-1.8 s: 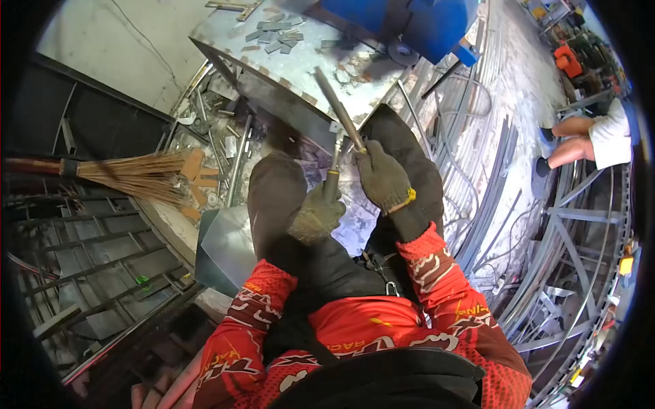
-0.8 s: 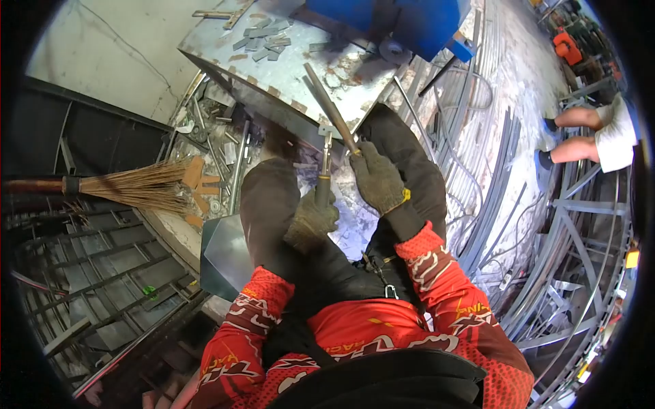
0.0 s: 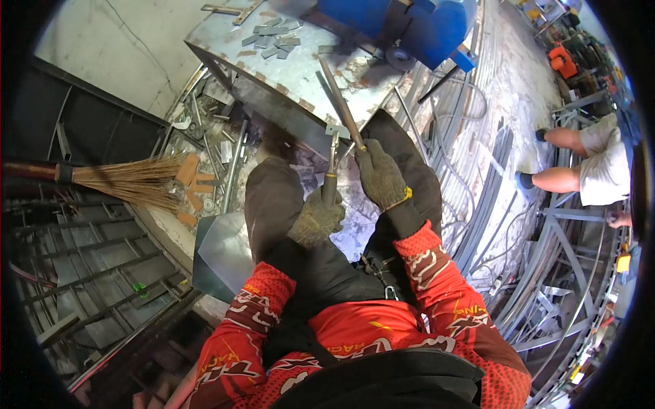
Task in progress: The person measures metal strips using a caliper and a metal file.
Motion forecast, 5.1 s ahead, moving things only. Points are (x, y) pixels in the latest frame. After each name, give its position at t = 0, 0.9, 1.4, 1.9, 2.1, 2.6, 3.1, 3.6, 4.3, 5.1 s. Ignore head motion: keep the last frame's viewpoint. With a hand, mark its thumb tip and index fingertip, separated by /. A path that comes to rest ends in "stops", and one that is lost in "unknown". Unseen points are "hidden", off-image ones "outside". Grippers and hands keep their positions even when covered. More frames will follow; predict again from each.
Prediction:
metal hand file: (347, 116) (378, 165) (363, 162) (365, 164) (385, 156) (365, 158) (369, 171) (391, 152) (386, 150) (381, 150)
locking pliers: (332, 172) (340, 174) (335, 173) (336, 172) (345, 165) (341, 165) (329, 170) (326, 170) (310, 164) (306, 157)
small flat metal strip: (338, 131) (350, 135) (340, 131) (344, 132) (352, 130) (346, 130) (338, 129) (348, 128) (351, 142) (346, 138)
left hand: (342, 210)/(339, 200) (344, 211)/(344, 202) (344, 209)/(342, 202) (347, 210)/(344, 201) (352, 218)/(348, 209) (344, 217)/(349, 198) (342, 208)/(339, 198) (329, 205)/(319, 196) (301, 191)/(290, 166) (295, 175)/(284, 163)
right hand: (359, 158)/(364, 154) (386, 205)/(384, 205) (373, 201)/(376, 202) (373, 204)/(375, 207) (382, 202)/(386, 190) (376, 199)/(376, 192) (378, 208)/(381, 202) (391, 193)/(387, 186) (388, 194)/(385, 186) (384, 195)/(380, 189)

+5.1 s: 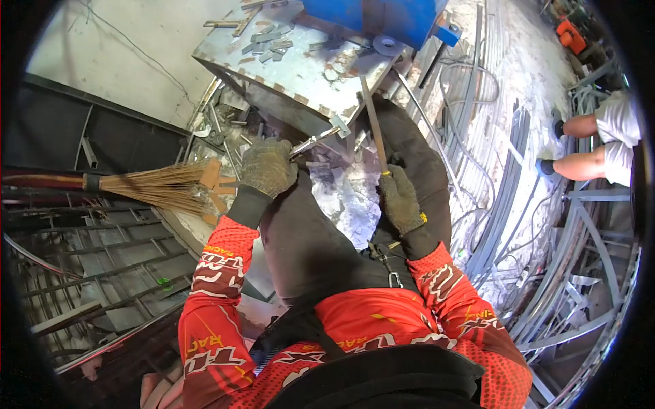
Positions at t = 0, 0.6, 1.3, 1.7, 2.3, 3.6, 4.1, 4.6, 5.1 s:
metal hand file: (377, 134) (363, 148) (351, 131) (367, 151) (362, 138) (361, 135) (366, 144) (357, 132) (334, 107)
locking pliers: (304, 146) (312, 156) (311, 148) (310, 147) (311, 147) stops
small flat metal strip: (340, 125) (345, 142) (347, 131) (343, 129) (345, 129) (351, 132) stops
left hand: (295, 163)/(284, 153) (302, 159)/(301, 150) (313, 164)/(306, 150) (309, 164)/(305, 149) (316, 164)/(303, 148) stops
right hand: (383, 177)/(380, 172) (380, 187)/(386, 177) (370, 162)/(376, 157) (385, 187)/(392, 181) (384, 168)/(392, 162) (383, 163)/(388, 158) (386, 175)/(394, 172) (376, 161)/(386, 167) (355, 135)/(365, 139)

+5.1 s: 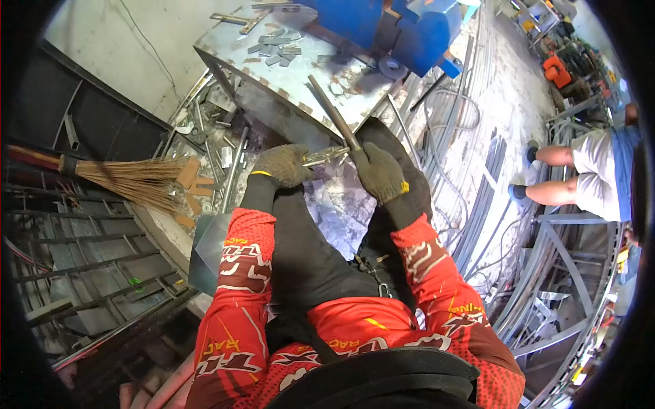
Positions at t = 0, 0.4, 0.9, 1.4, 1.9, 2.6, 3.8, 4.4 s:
metal hand file: (339, 121) (351, 131) (352, 142) (352, 149) (352, 153) (338, 120) (362, 98) (369, 144)
right hand: (357, 151)/(364, 156) (366, 162)/(374, 168) (366, 174)/(374, 179) (366, 182)/(373, 186) (365, 188)/(372, 193) (354, 152)/(358, 152) (368, 139)/(373, 139) (377, 184)/(378, 182)

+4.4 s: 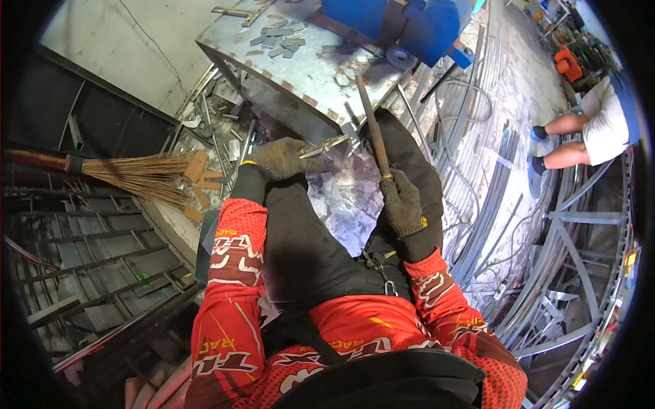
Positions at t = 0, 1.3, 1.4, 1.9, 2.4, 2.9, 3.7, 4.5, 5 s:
metal hand file: (376, 137) (349, 91) (351, 104) (351, 129) (373, 134) (349, 125) (352, 132) (348, 130) (348, 121)
locking pliers: (310, 151) (311, 148) (311, 148) (310, 148) (312, 153) (320, 160) stops
small flat metal strip: (350, 134) (349, 133) (349, 132) (348, 134) (337, 124) stops
left hand: (319, 166)/(310, 155) (316, 165)/(310, 154) (314, 168)/(308, 155) (311, 168)/(307, 155) (326, 171)/(321, 148) (333, 175)/(322, 163) (336, 174)/(328, 161) (339, 171)/(330, 155) (337, 175)/(332, 160)
right hand: (385, 178)/(385, 176) (368, 122)/(378, 128) (372, 139)/(383, 145) (377, 152)/(385, 154) (383, 175)/(383, 177) (359, 162)/(364, 162) (365, 169)/(370, 173) (361, 160)/(371, 167) (363, 155)/(372, 159)

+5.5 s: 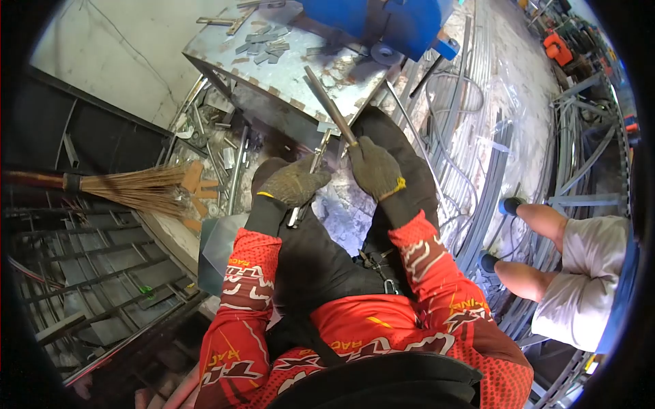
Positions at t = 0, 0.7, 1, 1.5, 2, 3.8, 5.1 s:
metal hand file: (336, 113) (346, 112) (334, 109) (331, 109) (341, 127) (366, 138) (348, 142)
locking pliers: (314, 164) (314, 163) (314, 165) (315, 163) (316, 164) (319, 167) (325, 175)
left hand: (332, 177)/(322, 160) (330, 174)/(324, 166) (334, 176)/(328, 164) (333, 178)/(327, 162) (332, 178)/(322, 166) (338, 185)/(327, 172) (330, 190)/(322, 177)
right hand: (353, 147)/(361, 151) (360, 151)/(365, 152) (353, 146)/(363, 149) (350, 143)/(359, 146) (357, 162)/(366, 166) (371, 172)/(362, 182) (354, 179)/(347, 195)

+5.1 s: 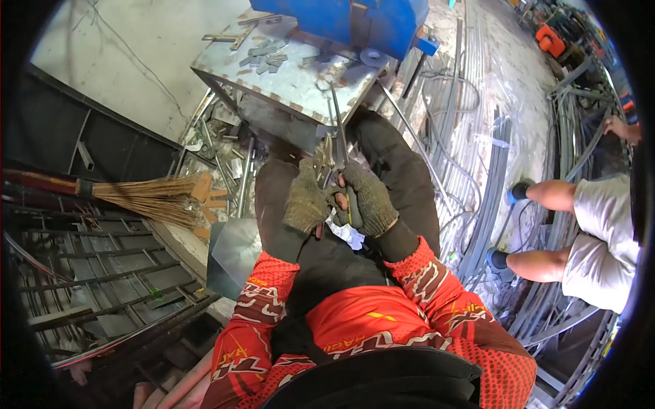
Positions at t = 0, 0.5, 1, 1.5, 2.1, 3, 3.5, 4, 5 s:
metal hand file: (341, 133) (348, 134) (370, 111) (346, 100) (378, 120) (285, 34) (282, 42) (279, 48) (308, 101)
locking pliers: (323, 167) (333, 172) (310, 167) (331, 182) (323, 173) (279, 75) (273, 72) (277, 68) (243, 99)
small flat metal strip: (326, 132) (337, 137) (313, 126) (339, 142) (330, 128) hidden hidden hidden hidden
left hand: (329, 181)/(321, 169) (337, 188)/(331, 172) (327, 185)/(323, 170) (344, 208)/(343, 190) (330, 200)/(342, 191) (280, 78)/(287, 74) (276, 74)/(269, 65) (288, 80)/(272, 57) (241, 99)/(255, 98)
right hand: (349, 166)/(343, 182) (359, 162)/(352, 181) (363, 196)/(365, 192) (358, 146)/(368, 145) (378, 168)/(381, 166) (282, 94)/(298, 93) (279, 80)/(285, 87) (280, 88)/(286, 88) (332, 120)/(346, 112)

